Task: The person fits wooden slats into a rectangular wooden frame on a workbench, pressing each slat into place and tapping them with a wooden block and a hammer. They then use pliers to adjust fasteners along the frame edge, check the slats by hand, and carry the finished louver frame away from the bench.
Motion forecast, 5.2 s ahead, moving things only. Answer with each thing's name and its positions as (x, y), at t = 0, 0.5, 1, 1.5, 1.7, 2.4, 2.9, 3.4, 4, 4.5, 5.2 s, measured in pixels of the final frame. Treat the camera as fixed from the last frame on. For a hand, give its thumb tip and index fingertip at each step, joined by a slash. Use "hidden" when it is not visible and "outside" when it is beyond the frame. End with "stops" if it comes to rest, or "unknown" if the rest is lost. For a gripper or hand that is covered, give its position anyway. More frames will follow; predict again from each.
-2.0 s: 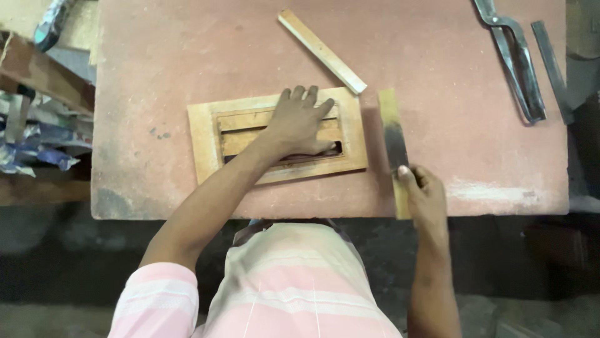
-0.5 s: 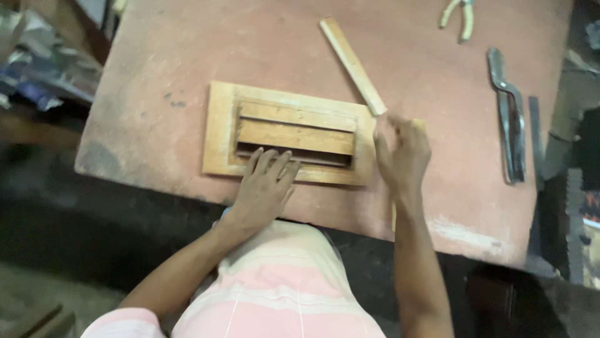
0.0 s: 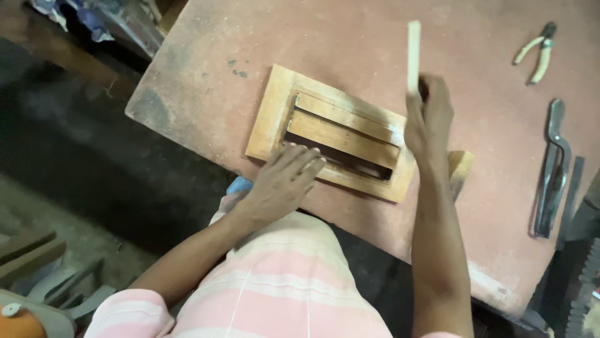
rectangular wooden louver frame: (333, 133) (333, 133) (333, 133) (333, 133) (333, 133) (333, 133) (333, 133) (339, 138) (350, 110) (348, 104) (348, 104)
thin wooden slat: (413, 70) (378, 173) (353, 157) (345, 161) (345, 161) (342, 161) (341, 162) (343, 161) (357, 130) (357, 131) (353, 129)
dark-stained wooden block: (457, 178) (457, 178) (457, 178) (457, 178) (457, 178) (457, 178) (457, 178) (442, 209) (446, 196) (411, 169) (534, 209)
left hand: (312, 181)/(319, 158) (258, 136)/(254, 107) (277, 154)/(271, 116) (284, 171)/(297, 140) (282, 173)/(296, 141) (280, 171)/(292, 144) (281, 173)/(291, 145) (314, 161)/(327, 143) (326, 137)/(343, 123) (329, 134)/(343, 128) (335, 131)/(347, 124)
right hand: (410, 85)/(415, 73) (356, 170)/(357, 148) (324, 157)/(319, 142) (438, 168)/(448, 153) (438, 171)/(446, 166) (317, 156)/(314, 152) (357, 193)/(372, 180) (429, 224)/(424, 220) (430, 206)/(452, 194) (401, 187)/(434, 165) (530, 190)/(557, 188)

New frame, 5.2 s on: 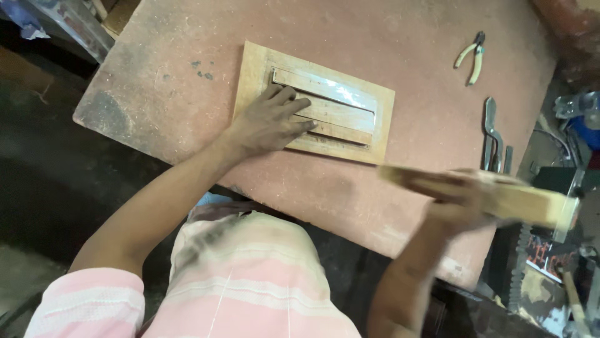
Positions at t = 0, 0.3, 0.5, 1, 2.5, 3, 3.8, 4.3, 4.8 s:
dark-stained wooden block: (478, 194) (558, 177) (440, 147) (431, 133) (362, 41) (406, 97) (344, 118) (325, 136) (317, 60)
left hand: (302, 132)/(314, 125) (301, 134)/(309, 124) (302, 135)/(309, 123) (304, 131)/(310, 109) (250, 160)/(245, 129) (249, 173)/(252, 148) (241, 174)/(247, 154) stops
right hand: (474, 178)/(495, 175) outside (457, 126)/(459, 121) (431, 111)/(433, 112) (383, 40)/(382, 35) (384, 65)/(404, 57) (347, 104)/(360, 104) (316, 120)/(333, 116) (313, 40)/(322, 41)

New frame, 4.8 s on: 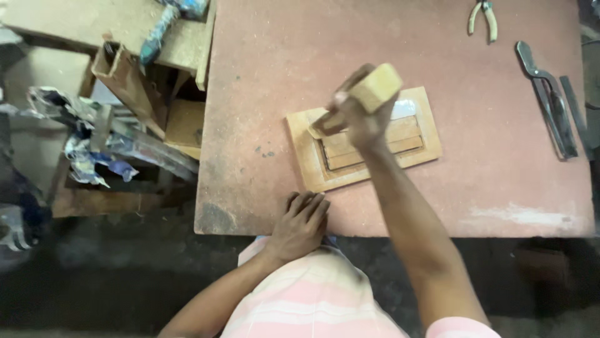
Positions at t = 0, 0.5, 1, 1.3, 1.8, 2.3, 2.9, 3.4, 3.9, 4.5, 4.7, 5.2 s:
rectangular wooden louver frame: (366, 143) (366, 143) (366, 143) (366, 143) (366, 143) (366, 143) (366, 143) (366, 143) (366, 143) (347, 135) (347, 135) (319, 130)
dark-stained wooden block: (356, 100) (476, 78) (484, 117) (464, 114) (465, 120) stops
hammer with wooden handle: outside outside outside outside outside outside outside outside outside (587, 207) (527, 206) (468, 198)
left hand: (322, 218)/(325, 201) (325, 218)/(325, 202) (327, 215)/(326, 200) (325, 217)/(325, 200) (389, 206)/(394, 177) (425, 184)/(416, 167) (450, 173)/(434, 159) (460, 167)/(439, 151) (472, 177)/(459, 152) (371, 180)/(352, 136) (364, 174)/(340, 130) (344, 166)/(307, 132)
right hand: (351, 90)/(357, 86) (495, 57)/(494, 56) (489, 90)/(488, 91) (456, 113)/(467, 107) (519, 189)/(531, 181) outside outside outside outside (564, 198)/(563, 213) (499, 197)/(504, 213) (442, 192)/(449, 202)

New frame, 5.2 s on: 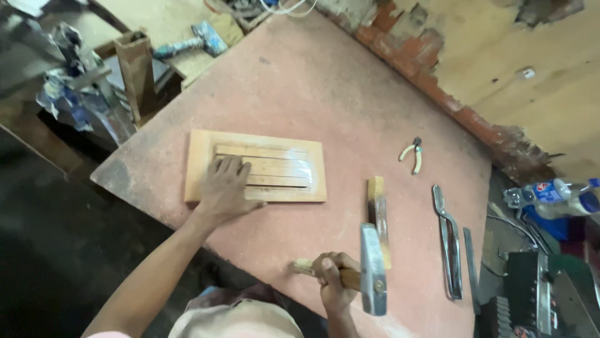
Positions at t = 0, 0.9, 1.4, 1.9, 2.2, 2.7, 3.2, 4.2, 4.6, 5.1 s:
hammer with wooden handle: (345, 277) (341, 272) (336, 263) (257, 200) (261, 205) (329, 212) (327, 192) (278, 174) (251, 178) (267, 205)
left hand: (262, 206)/(247, 165) (220, 320)/(234, 292) (196, 171)/(198, 150) (224, 113)/(225, 93) (218, 105)/(217, 90) (217, 108)/(213, 95) (212, 104)/(211, 97) (204, 175)/(204, 155) (203, 208)/(200, 193) (216, 128)/(219, 119)
right hand: (326, 261)/(329, 274) (316, 254)/(321, 269) (296, 250)/(305, 256) (246, 225)/(247, 226) (240, 223)/(248, 230) (293, 237)/(299, 228) (305, 206)/(308, 215) (259, 207)/(262, 202) (247, 199)/(250, 208) (251, 227)/(258, 233)

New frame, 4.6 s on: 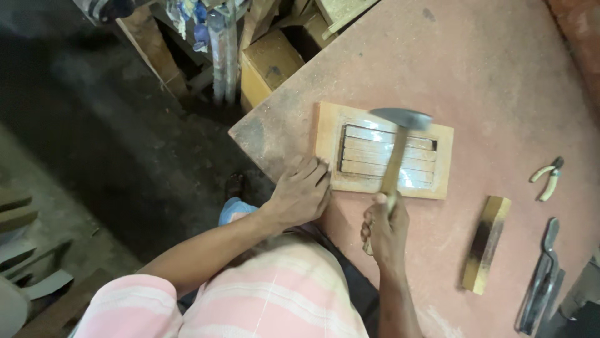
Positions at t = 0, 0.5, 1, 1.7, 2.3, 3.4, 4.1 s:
hammer with wooden handle: (391, 174) (393, 204) (411, 201) (435, 206) (471, 239) (369, 206) (372, 227)
left hand: (328, 188)/(327, 171) (367, 102)/(370, 89) (373, 105)/(374, 94) (375, 113)/(375, 106) (375, 115)/(373, 108) (358, 93)/(363, 91) (359, 96)/(365, 93)
right hand: (378, 195)/(373, 201) (372, 223)/(371, 225) (402, 222)/(397, 229) (421, 219)/(412, 225) (438, 241)/(429, 241) (361, 236)/(358, 242) (361, 250)/(361, 253)

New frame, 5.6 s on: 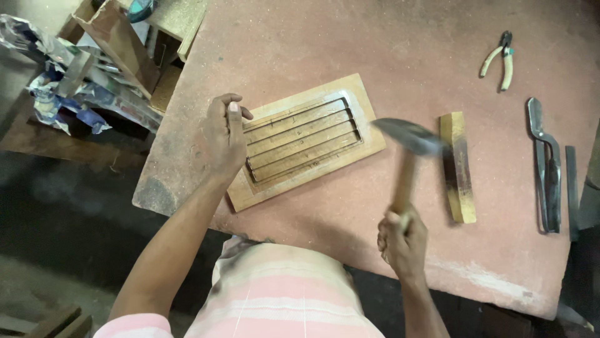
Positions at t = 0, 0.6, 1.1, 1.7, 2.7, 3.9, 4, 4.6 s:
dark-stained wooden block: (457, 167) (457, 167) (457, 167) (457, 167) (457, 167) (464, 156) (482, 146) (476, 107)
hammer with wooden handle: (404, 186) (386, 185) (318, 187) (326, 210) (341, 207) (429, 225) stops
left hand: (233, 105)/(239, 99) (235, 105)/(237, 96) (228, 101)/(233, 93) (221, 102)/(231, 93) (244, 224)/(245, 208) (263, 202)/(254, 179) (263, 203)/(250, 179) (260, 203)/(245, 178)
right hand: (394, 214)/(389, 217) (375, 216)/(372, 219) (324, 216)/(330, 224) (321, 231)/(325, 237) (328, 232)/(333, 226) (458, 145)/(472, 150) (475, 134)/(485, 138) (487, 103)/(488, 86)

